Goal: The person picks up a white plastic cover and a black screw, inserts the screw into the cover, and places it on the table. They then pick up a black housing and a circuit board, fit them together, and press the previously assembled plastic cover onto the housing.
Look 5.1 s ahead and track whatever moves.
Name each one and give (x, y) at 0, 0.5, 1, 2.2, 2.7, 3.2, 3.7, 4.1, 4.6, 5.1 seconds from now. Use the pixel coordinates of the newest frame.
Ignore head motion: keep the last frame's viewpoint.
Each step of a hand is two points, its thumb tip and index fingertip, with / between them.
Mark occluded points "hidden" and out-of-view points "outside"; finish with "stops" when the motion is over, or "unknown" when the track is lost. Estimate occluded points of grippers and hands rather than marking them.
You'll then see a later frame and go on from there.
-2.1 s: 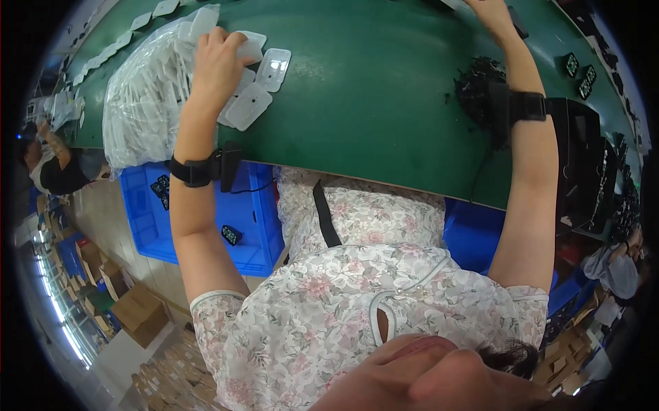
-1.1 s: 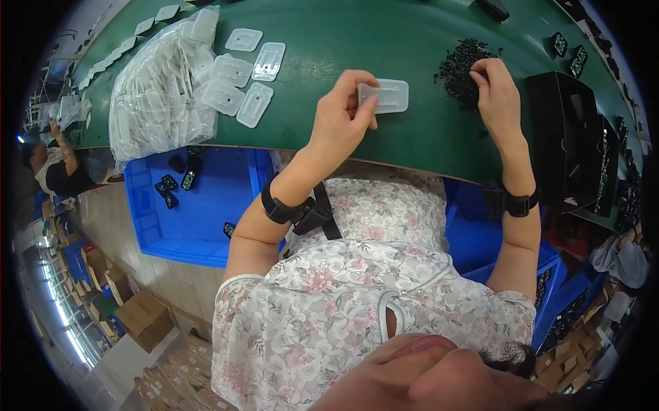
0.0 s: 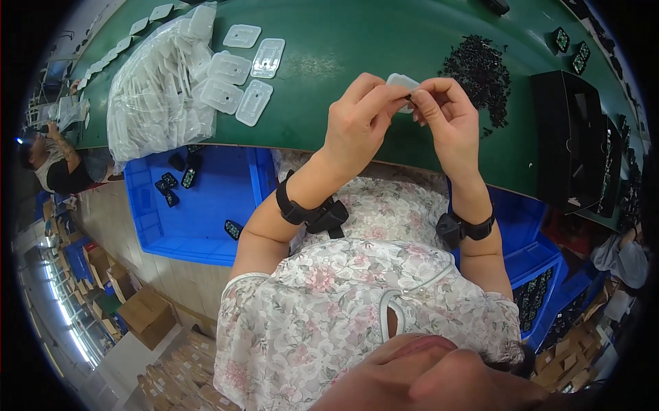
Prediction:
white plastic cover: (403, 86) (407, 96) (405, 97) (346, 77) (350, 71) (356, 91) (373, 64) (387, 43) (403, 18) outside
black housing: (496, 5) (496, 5) (496, 5) outside (415, 29) (352, 75) (349, 80) (361, 81) outside outside
small black screw: (408, 97) (406, 99) (397, 103) (343, 72) (349, 69) hidden hidden hidden hidden hidden
left hand: (395, 101)/(404, 89) (386, 104)/(398, 87) (393, 107)/(394, 103) (336, 54)/(339, 50) (346, 90)/(340, 56) (328, 87)/(339, 54) (337, 102)/(357, 73) (352, 100)/(361, 66) (349, 54)/(333, 40) (273, 68)/(267, 52)
right hand: (417, 94)/(416, 90) (415, 104)/(409, 103) (405, 103)/(409, 101) outside (412, 37)/(424, 12) (379, 75)/(367, 51) (383, 88)/(367, 67) (387, 79)/(372, 56) (412, 20)/outside outside

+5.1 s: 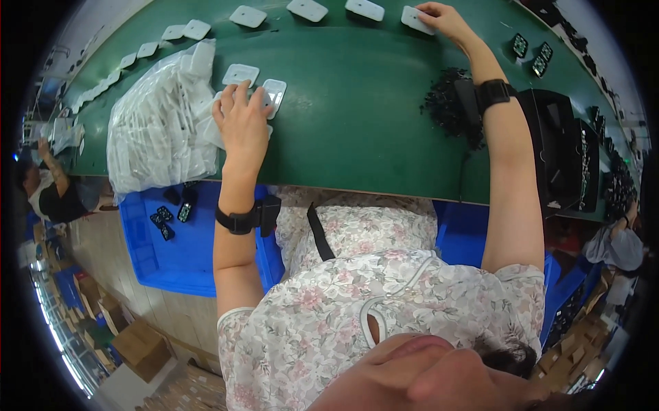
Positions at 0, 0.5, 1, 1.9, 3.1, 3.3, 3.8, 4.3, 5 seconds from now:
white plastic cover: (417, 20) (402, 17) stops
white plastic cover: (272, 98) (279, 93) (345, 102) (377, 122) (379, 130) (382, 128) (333, 116) (331, 122) (332, 128)
black housing: (415, 30) (400, 26) stops
black housing: (518, 45) (518, 45) (518, 45) (518, 45) (518, 45) (518, 45) (466, 31) (399, 25) (334, 112)
small black screw: hidden hidden hidden (379, 118) (372, 134) (369, 132) (321, 112) (323, 123) hidden
left hand: (264, 106)/(258, 91) (272, 104)/(263, 79) (332, 102)/(334, 87) (371, 123)/(375, 117) (369, 137)/(371, 137) (367, 137)/(371, 131) (308, 99)/(314, 100) (341, 133)/(312, 102) (311, 124)/(324, 96)
right hand: (417, 16)/(414, 13) (438, 104)/(445, 82) (435, 98)/(439, 97) (387, 121)/(391, 117) (380, 137)/(390, 123) (379, 131)/(394, 124) (498, 18)/(514, 20) (398, 33)/(407, 16) (357, 115)/(342, 90)

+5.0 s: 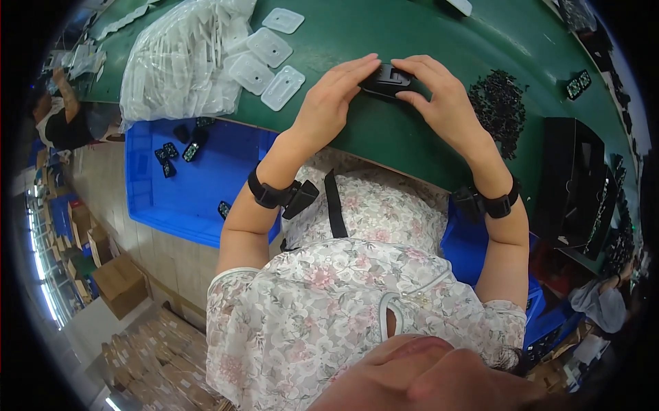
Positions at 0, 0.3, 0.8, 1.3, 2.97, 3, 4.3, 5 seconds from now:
white plastic cover: (283, 21) (283, 21) hidden hidden (285, 31) (285, 30) (453, 99) (445, 96)
small black screw: hidden hidden hidden hidden hidden hidden (453, 98) (436, 98)
left hand: (355, 89)/(378, 62) (351, 96)/(381, 73) (357, 95)/(383, 72) (353, 87)/(384, 62) (280, 25)/(262, 12) (279, 26)/(261, 13) (439, 93)/(456, 91) (428, 103)/(428, 91)
right hand: (406, 92)/(397, 61) (405, 98)/(394, 68) (413, 95)/(394, 66) (411, 92)/(398, 61) (499, 25)/(497, 22) (503, 26)/(503, 22) (459, 98)/(457, 99) (445, 103)/(450, 104)

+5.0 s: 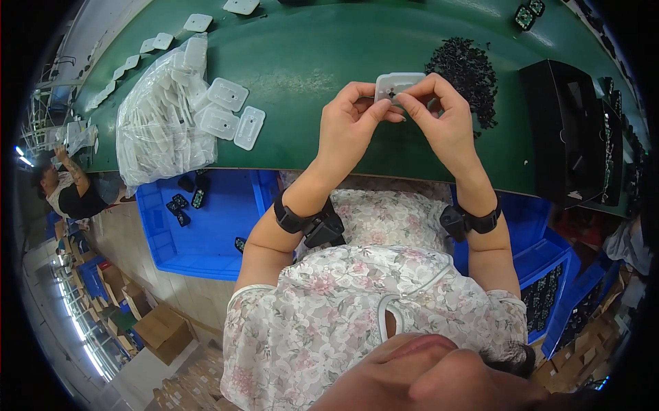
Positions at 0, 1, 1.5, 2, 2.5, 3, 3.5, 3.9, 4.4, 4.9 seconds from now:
white plastic cover: (398, 90) (383, 101) (312, 94) (323, 93) (345, 83) (373, 49) (401, 19) outside (455, 3) outside
black housing: (524, 17) (524, 17) (524, 26) (385, 33) (356, 64) (342, 81) (362, 70) outside (447, 8) hidden
small black screw: (392, 95) (373, 101) (307, 90) (323, 92) hidden hidden hidden hidden hidden hidden
left hand: (386, 102)/(385, 90) (351, 99)/(366, 92) (296, 71)/(298, 70) (319, 113)/(310, 77) (323, 97)/(324, 62) (314, 104)/(336, 74) (353, 88)/(345, 66) (305, 72)/(293, 55) (295, 107)/(291, 90) (317, 74)/(308, 51)
right hand: (402, 97)/(408, 96) (388, 105)/(397, 93) (510, 5)/(527, 10) (383, 48)/(386, 16) (379, 72)/(368, 47) (367, 88)/(348, 69) (374, 65)/(368, 40) outside outside (390, 1)/outside

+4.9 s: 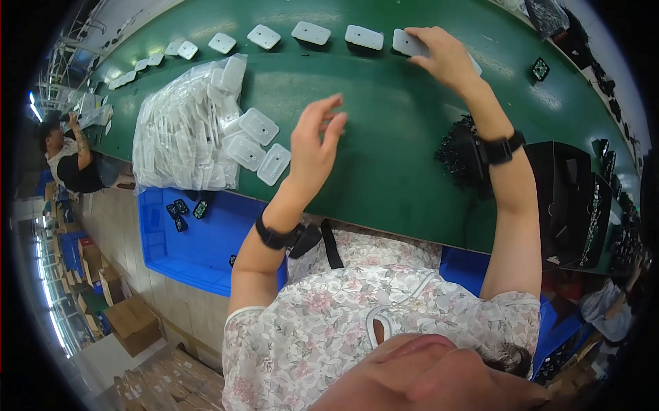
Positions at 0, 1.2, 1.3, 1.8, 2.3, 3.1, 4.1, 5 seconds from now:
white plastic cover: (409, 43) (382, 137) (381, 143) (376, 160) (371, 175) stops
white plastic cover: (273, 164) (273, 164) (273, 164) (273, 164) (273, 164) (283, 151) (311, 144) (309, 123)
black housing: (404, 54) (374, 122) (378, 128) (364, 162) (387, 136) (391, 128) (392, 123) (392, 123)
black housing: (540, 70) (540, 70) (540, 70) (540, 70) (540, 70) (540, 70) (536, 65) (421, 79)
left hand: (344, 117)/(339, 95) (368, 138)/(366, 106) (366, 145)/(368, 113) (343, 157)/(370, 136) (362, 175)/(358, 131) (291, 160)/(278, 140) (300, 165)/(296, 144) (362, 177)/(360, 143)
right hand: (414, 57)/(409, 29) (381, 136)/(382, 116) (381, 144)/(383, 122) (373, 170)/(370, 153) (394, 139)/(389, 112) (420, 122)/(396, 104) (522, 40)/(538, 43) (431, 88)/(429, 67)

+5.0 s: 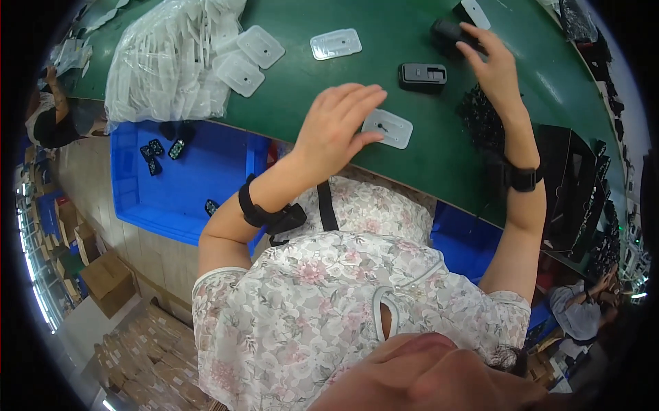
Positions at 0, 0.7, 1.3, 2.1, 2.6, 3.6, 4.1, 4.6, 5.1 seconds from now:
black housing: (451, 36) (447, 108) (409, 108) (399, 108) (397, 109) (397, 98) (400, 99) (397, 100) (401, 108)
green circuit board: hidden (427, 108) (412, 109) (397, 111) (393, 112) (395, 104) (398, 107) (395, 106) (402, 116)
left hand: (371, 127)/(377, 87) (407, 130)/(404, 88) (412, 122)/(410, 78) (393, 108)/(392, 88) (388, 108)/(396, 84) (387, 108)/(389, 78) (390, 108)/(390, 80) (387, 104)/(389, 79) (383, 109)/(393, 86)
right hand: (460, 48)/(461, 27) (465, 117)/(442, 97) (431, 117)/(407, 98) (407, 115)/(398, 93) (404, 112)/(401, 90) (408, 106)/(405, 78) (411, 104)/(414, 78) (406, 105)/(410, 86) (425, 108)/(414, 83)

